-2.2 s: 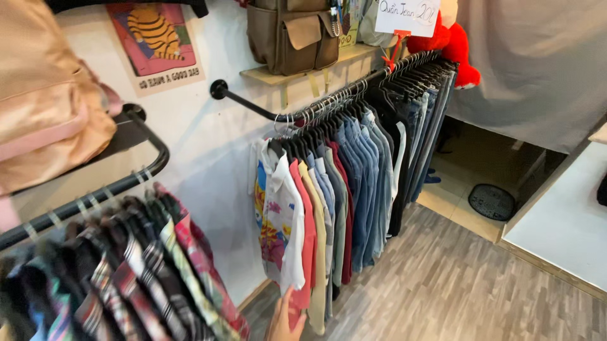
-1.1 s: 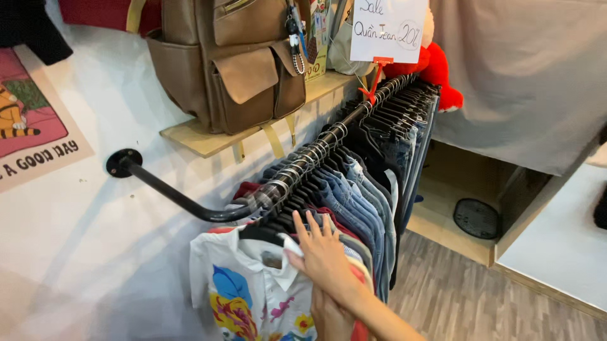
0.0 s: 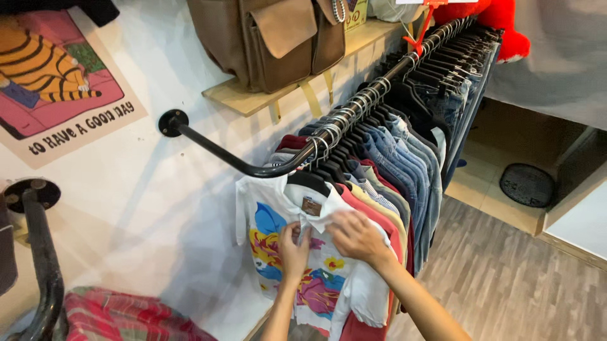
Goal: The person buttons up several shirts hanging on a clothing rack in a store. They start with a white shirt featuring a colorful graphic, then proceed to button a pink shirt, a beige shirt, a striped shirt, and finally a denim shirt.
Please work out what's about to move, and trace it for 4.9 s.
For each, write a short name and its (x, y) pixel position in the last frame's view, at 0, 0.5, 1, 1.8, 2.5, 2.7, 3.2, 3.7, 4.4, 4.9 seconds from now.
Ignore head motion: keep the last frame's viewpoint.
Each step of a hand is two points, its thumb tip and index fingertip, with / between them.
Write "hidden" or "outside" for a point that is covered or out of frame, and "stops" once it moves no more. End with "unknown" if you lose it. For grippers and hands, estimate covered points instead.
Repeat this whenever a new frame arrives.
left hand: (310, 230)/(301, 227) (312, 244)/(316, 243) (312, 234)/(313, 232) (313, 233)/(316, 241) (302, 240)/(306, 241) (302, 243)/(306, 246) (303, 259)/(304, 247) (309, 259)/(311, 258) (304, 263)/(306, 263) (306, 270)/(310, 264)
right hand: (333, 234)/(328, 227) (319, 249)/(322, 240) (323, 238)/(324, 237) (320, 240)/(321, 233) (307, 249)/(307, 246) (313, 248)/(311, 248) (320, 261)/(319, 254) (320, 262)/(321, 255) (310, 267)/(311, 264) (314, 275)/(315, 269)

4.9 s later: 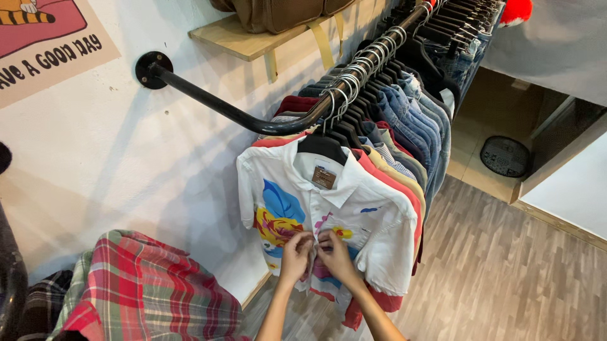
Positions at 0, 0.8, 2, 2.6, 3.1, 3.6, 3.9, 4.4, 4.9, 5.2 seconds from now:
left hand: (310, 241)/(314, 235) (310, 249)/(311, 248) (317, 270)/(309, 260) (311, 262)/(311, 264) (314, 271)/(315, 273) (312, 269)/(314, 269) (314, 272)/(314, 271) (314, 275)/(315, 277) (310, 290)/(309, 288) (309, 294)/(305, 298)
right hand: (317, 246)/(318, 240) (319, 254)/(315, 247) (317, 263)/(317, 258) (322, 268)/(322, 267) (319, 270)/(317, 269) (317, 273)/(314, 269) (315, 273)/(315, 271) (312, 289)/(321, 276) (318, 290)/(319, 280) (317, 296)/(319, 296)

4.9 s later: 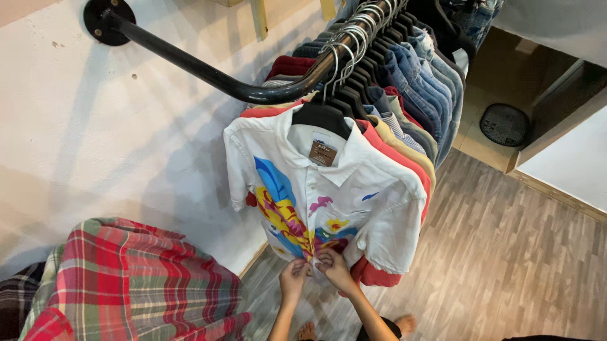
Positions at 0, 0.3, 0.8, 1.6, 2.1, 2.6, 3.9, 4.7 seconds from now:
left hand: (307, 265)/(306, 263) (306, 269)/(302, 272) (309, 257)/(309, 253) (312, 275)/(314, 276) (313, 274)/(313, 270) (312, 276)/(313, 285) (314, 294)/(317, 293) (317, 287)/(318, 287)
right hand: (316, 265)/(316, 254) (314, 270)/(317, 270) (320, 272)/(322, 270) (319, 273)/(321, 270) (318, 275)/(317, 272) (319, 278)/(320, 278) (323, 287)/(326, 285) (326, 291)/(324, 283)

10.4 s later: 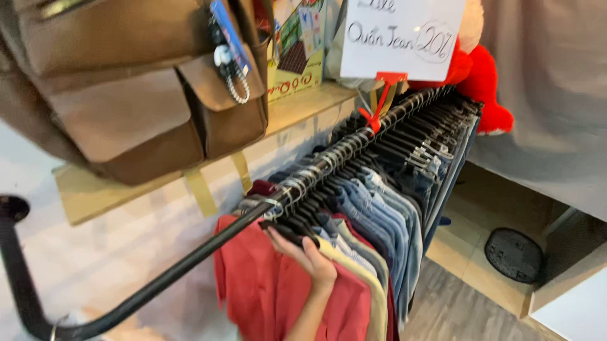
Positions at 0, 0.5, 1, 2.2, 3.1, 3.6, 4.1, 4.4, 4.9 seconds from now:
pink button-up shirt: (289, 289) (282, 324) outside (277, 329) (273, 332) (275, 332) (276, 330) (275, 330) (278, 325)
left hand: (305, 240)/(270, 230) (261, 290)/(247, 268) (258, 323)/(254, 332) (264, 294)/(266, 290) (252, 316)/(257, 313) (254, 316)/(256, 315) (251, 311)/(254, 314) (253, 312)/(256, 315) (257, 326)/(261, 321)

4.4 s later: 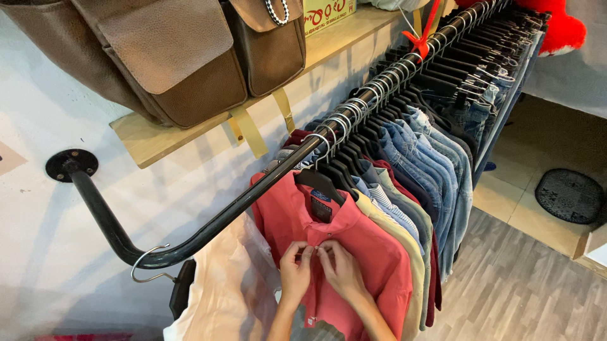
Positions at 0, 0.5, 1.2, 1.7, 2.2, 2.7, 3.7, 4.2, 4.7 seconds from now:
left hand: (309, 247)/(312, 250) (312, 261)/(315, 257) (315, 267)/(319, 268) (312, 271)/(316, 270) (314, 270)/(315, 270) (312, 268)/(315, 270) (319, 272)/(320, 271) (319, 280)/(320, 281) (323, 287)/(320, 284)
right hand: (320, 253)/(321, 251) (326, 257)/(324, 253) (326, 265)/(327, 264) (326, 274)/(323, 268) (320, 274)/(319, 270) (321, 274)/(321, 270) (327, 281)/(327, 278) (328, 285)/(321, 285) (324, 286)/(323, 282)

